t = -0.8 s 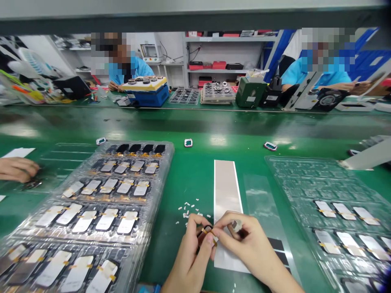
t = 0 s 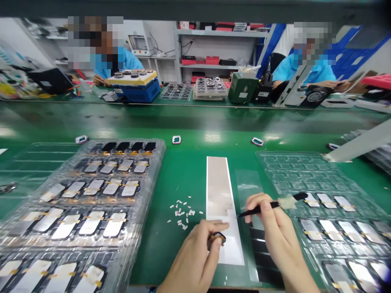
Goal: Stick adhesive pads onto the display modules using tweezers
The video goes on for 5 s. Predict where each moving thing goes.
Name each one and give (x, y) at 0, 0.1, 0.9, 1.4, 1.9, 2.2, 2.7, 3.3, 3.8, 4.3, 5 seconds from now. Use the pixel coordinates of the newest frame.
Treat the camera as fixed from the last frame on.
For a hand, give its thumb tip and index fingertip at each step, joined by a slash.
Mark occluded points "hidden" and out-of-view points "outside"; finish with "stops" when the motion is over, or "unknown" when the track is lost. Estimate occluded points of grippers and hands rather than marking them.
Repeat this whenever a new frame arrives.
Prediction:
black tweezers with taped end: (272, 205) (266, 207) (260, 205) (269, 204) (270, 236) (270, 236) (268, 235) (263, 235) (301, 225) (293, 230) (295, 228)
display module with flex cable: (217, 239) (223, 238) (228, 239) (226, 236) (214, 229) (215, 229) (214, 229) (205, 241) (226, 254) (248, 249) (245, 244)
left hand: (216, 236)/(224, 234) (223, 241)/(233, 236) (225, 240)/(235, 233) (226, 238)/(234, 234) (210, 219)/(214, 224) (211, 219)/(211, 222) (211, 218)/(210, 222) (208, 232)/(202, 234) (227, 251)/(235, 250) (248, 251)/(259, 247) (243, 246)/(255, 242)
right hand: (260, 200)/(247, 214) (250, 202)/(245, 211) (240, 204)/(241, 208) (251, 202)/(252, 204) (243, 228)/(249, 232) (244, 228)/(250, 230) (243, 226)/(249, 230) (245, 226)/(255, 230) (274, 214)/(276, 213) (268, 224)/(266, 224) (271, 222)/(272, 223)

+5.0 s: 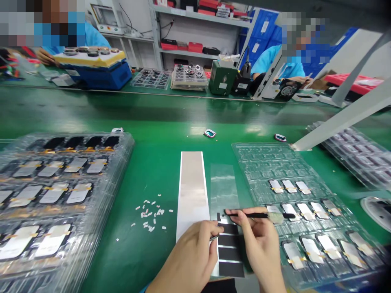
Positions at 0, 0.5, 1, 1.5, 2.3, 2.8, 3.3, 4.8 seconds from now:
black tweezers with taped end: (259, 216) (285, 245) (279, 254) (273, 254) (262, 248) (262, 251) (247, 269) (195, 218)
display module with flex cable: (213, 237) (203, 230) (197, 230) (199, 226) (197, 222) (197, 223) (175, 226) hidden
black pen: hidden hidden hidden hidden hidden hidden (280, 168) (225, 196)
white gridded paper form: hidden hidden hidden hidden hidden (323, 224) (323, 224) (266, 200)
black adhesive pad: (227, 218) (219, 230) (212, 231) hidden hidden hidden hidden hidden
left hand: (211, 239)/(222, 234) (208, 232)/(213, 228) (203, 230)/(214, 219) (201, 229)/(211, 200) (198, 227)/(205, 197) (197, 227)/(207, 197) (173, 229)/(186, 211) (226, 241)/(232, 232)
right hand: (239, 212)/(241, 212) (253, 234)/(262, 239) (240, 240)/(249, 249) (231, 236)/(239, 244) (224, 233)/(231, 239) (223, 235)/(230, 242) (220, 237)/(209, 237) (222, 180)/(220, 185)

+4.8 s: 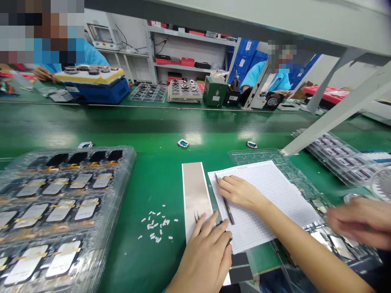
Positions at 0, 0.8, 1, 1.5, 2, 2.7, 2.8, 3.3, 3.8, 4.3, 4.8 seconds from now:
black pen: (225, 202) (243, 169) stops
left hand: (230, 245)/(235, 237) (229, 246)/(234, 237) (230, 247)/(233, 237) (228, 247)/(232, 238) (230, 247)/(232, 238) (228, 248)/(231, 238) (228, 247)/(231, 238) (229, 244)/(231, 237) (226, 247)/(230, 238) (226, 247)/(230, 237) (223, 245)/(230, 238)
right hand: (222, 187)/(220, 192) (218, 173)/(221, 177) (218, 173)/(220, 176) (218, 173)/(222, 179) (218, 173)/(223, 180) (218, 174)/(222, 180) stops

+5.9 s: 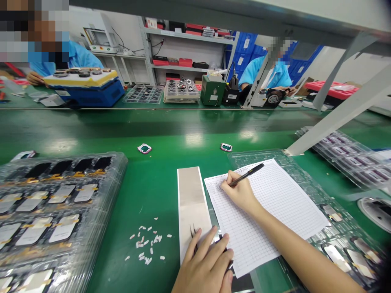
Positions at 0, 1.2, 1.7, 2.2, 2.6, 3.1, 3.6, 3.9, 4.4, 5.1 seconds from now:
black tweezers with taped end: (195, 238) (195, 238) (195, 238) (212, 275) (213, 274) (220, 275) (234, 276) (230, 283) stops
display module with flex cable: hidden (171, 272) (168, 277) (171, 276) (166, 286) (170, 281) (172, 272) (173, 269) stops
black pen: (246, 175) (234, 219) (234, 219) (234, 219) (234, 219) hidden hidden hidden hidden hidden
left hand: (224, 266)/(231, 255) (166, 271)/(191, 254) (159, 273)/(186, 258) (167, 276)/(191, 257) (168, 288)/(189, 263) (169, 281)/(188, 259) (174, 277)/(189, 253) (175, 272)/(188, 241) (176, 273)/(189, 240) (175, 271)/(187, 238)
right hand: (218, 178)/(222, 181) (208, 276)/(196, 275) (196, 276)/(190, 270) (203, 280)/(187, 279) (212, 263)/(190, 258) (215, 291)/(201, 279) outside (196, 289)/outside (199, 286)/outside (196, 284)/outside

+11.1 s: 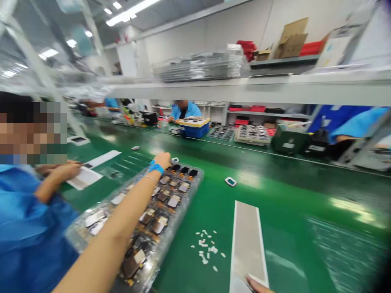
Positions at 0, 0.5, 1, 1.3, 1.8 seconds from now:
display module with flex cable: hidden (180, 167) (218, 266) (222, 272) (221, 279)
left hand: (182, 163)/(181, 158) (184, 167)/(184, 165) (227, 268)/(226, 272) (230, 274)/(231, 278) (229, 276)/(232, 284)

